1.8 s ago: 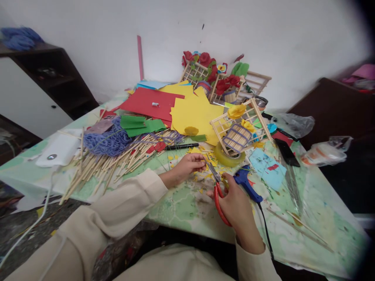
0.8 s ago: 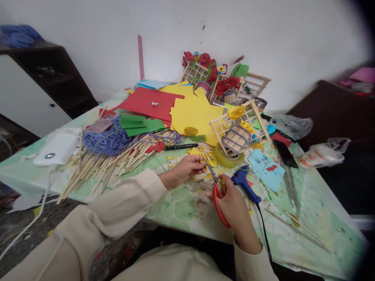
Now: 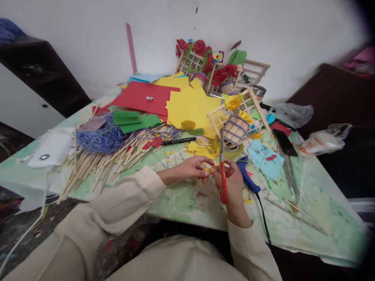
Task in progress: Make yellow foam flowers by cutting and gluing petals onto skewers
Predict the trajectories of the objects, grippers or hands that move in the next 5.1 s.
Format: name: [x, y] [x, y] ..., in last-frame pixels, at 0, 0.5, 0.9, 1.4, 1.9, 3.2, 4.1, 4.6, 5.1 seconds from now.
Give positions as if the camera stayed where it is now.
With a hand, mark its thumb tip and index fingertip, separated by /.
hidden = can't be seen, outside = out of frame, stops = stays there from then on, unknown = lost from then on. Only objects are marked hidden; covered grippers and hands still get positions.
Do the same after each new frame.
scissors with red and yellow handles: [223, 165] [225, 165] [220, 172] [217, 176] [217, 177] [226, 164] [225, 164] [224, 168] [224, 168]
tiny yellow foam piece: [210, 169] [211, 168] [206, 160] [205, 159] [204, 160] [207, 162] [206, 161] [208, 165] [209, 169]
left hand: [212, 175]/[214, 168] [212, 169]/[208, 165] [208, 161]/[204, 159] [207, 164]/[204, 160] [206, 165]/[205, 163] [209, 163]/[205, 162] [209, 167]/[205, 158] [209, 170]/[207, 160] [211, 175]/[209, 165]
right hand: [210, 169]/[220, 161] [211, 169]/[221, 162] [215, 178]/[221, 163] [215, 184]/[216, 167] [214, 185]/[216, 168] [214, 167]/[221, 159] [211, 168]/[220, 159] [210, 170]/[217, 162] [208, 173]/[216, 162]

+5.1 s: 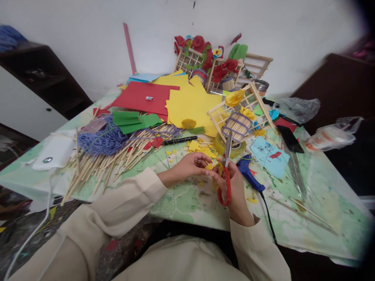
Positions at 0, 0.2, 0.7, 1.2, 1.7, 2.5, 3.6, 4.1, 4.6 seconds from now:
scissors with red and yellow handles: [226, 167] [229, 165] [230, 164] [227, 165] [225, 165] [224, 170] [216, 172] stops
tiny yellow foam piece: [210, 168] [210, 168] [208, 167] [210, 163] [211, 167] [204, 154] stops
left hand: [213, 175]/[211, 164] [214, 176]/[212, 165] [205, 165]/[208, 168] [204, 165]/[209, 163] [212, 167]/[210, 169] [205, 155]/[203, 153] stops
right hand: [209, 172]/[217, 161] [215, 173]/[216, 163] [215, 167]/[221, 160] [212, 170]/[218, 160] [210, 171]/[218, 160] [216, 174]/[225, 160] [212, 179]/[215, 164] stops

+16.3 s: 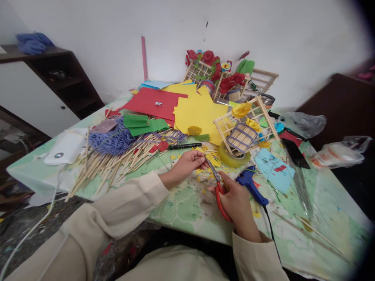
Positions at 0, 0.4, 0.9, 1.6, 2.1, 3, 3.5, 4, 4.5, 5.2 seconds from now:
scissors with red and yellow handles: [219, 180] [219, 181] [218, 180] [293, 183] [283, 174] stops
tiny yellow foam piece: [205, 158] [205, 158] [205, 157] [198, 150] [200, 149] [212, 172] [208, 177] [204, 179] stops
dark yellow flower: [195, 130] [195, 130] [195, 130] [195, 130] [195, 130] [195, 130] [195, 130] [195, 130] [195, 130] [203, 105]
left hand: [208, 158]/[206, 160] [208, 158]/[205, 159] [208, 159]/[205, 161] [199, 148]/[197, 149] [200, 149]/[197, 148] [211, 163]/[207, 162] [183, 134]/[183, 135] [191, 135]/[188, 137] [185, 138]/[180, 141] [201, 122]/[199, 123]
right hand: [215, 186]/[219, 173] [216, 187]/[219, 172] [216, 187]/[218, 173] [283, 189]/[303, 185] [284, 177]/[291, 176] [215, 171]/[214, 176] [210, 176]/[210, 184] [207, 180]/[205, 182] stops

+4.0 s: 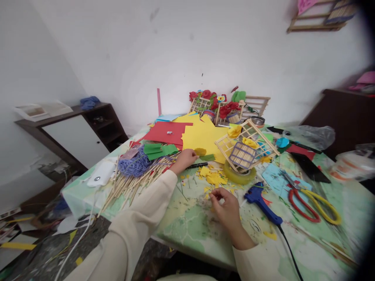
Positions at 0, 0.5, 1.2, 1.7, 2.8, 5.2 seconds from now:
dark yellow flower: [200, 151] [200, 151] [203, 130] [271, 95] [271, 115] hidden
left hand: [197, 156]/[195, 157] [192, 159]/[188, 162] [202, 144]/[202, 145] [275, 116]/[273, 120] [264, 133]/[264, 136] [139, 143]/[133, 142]

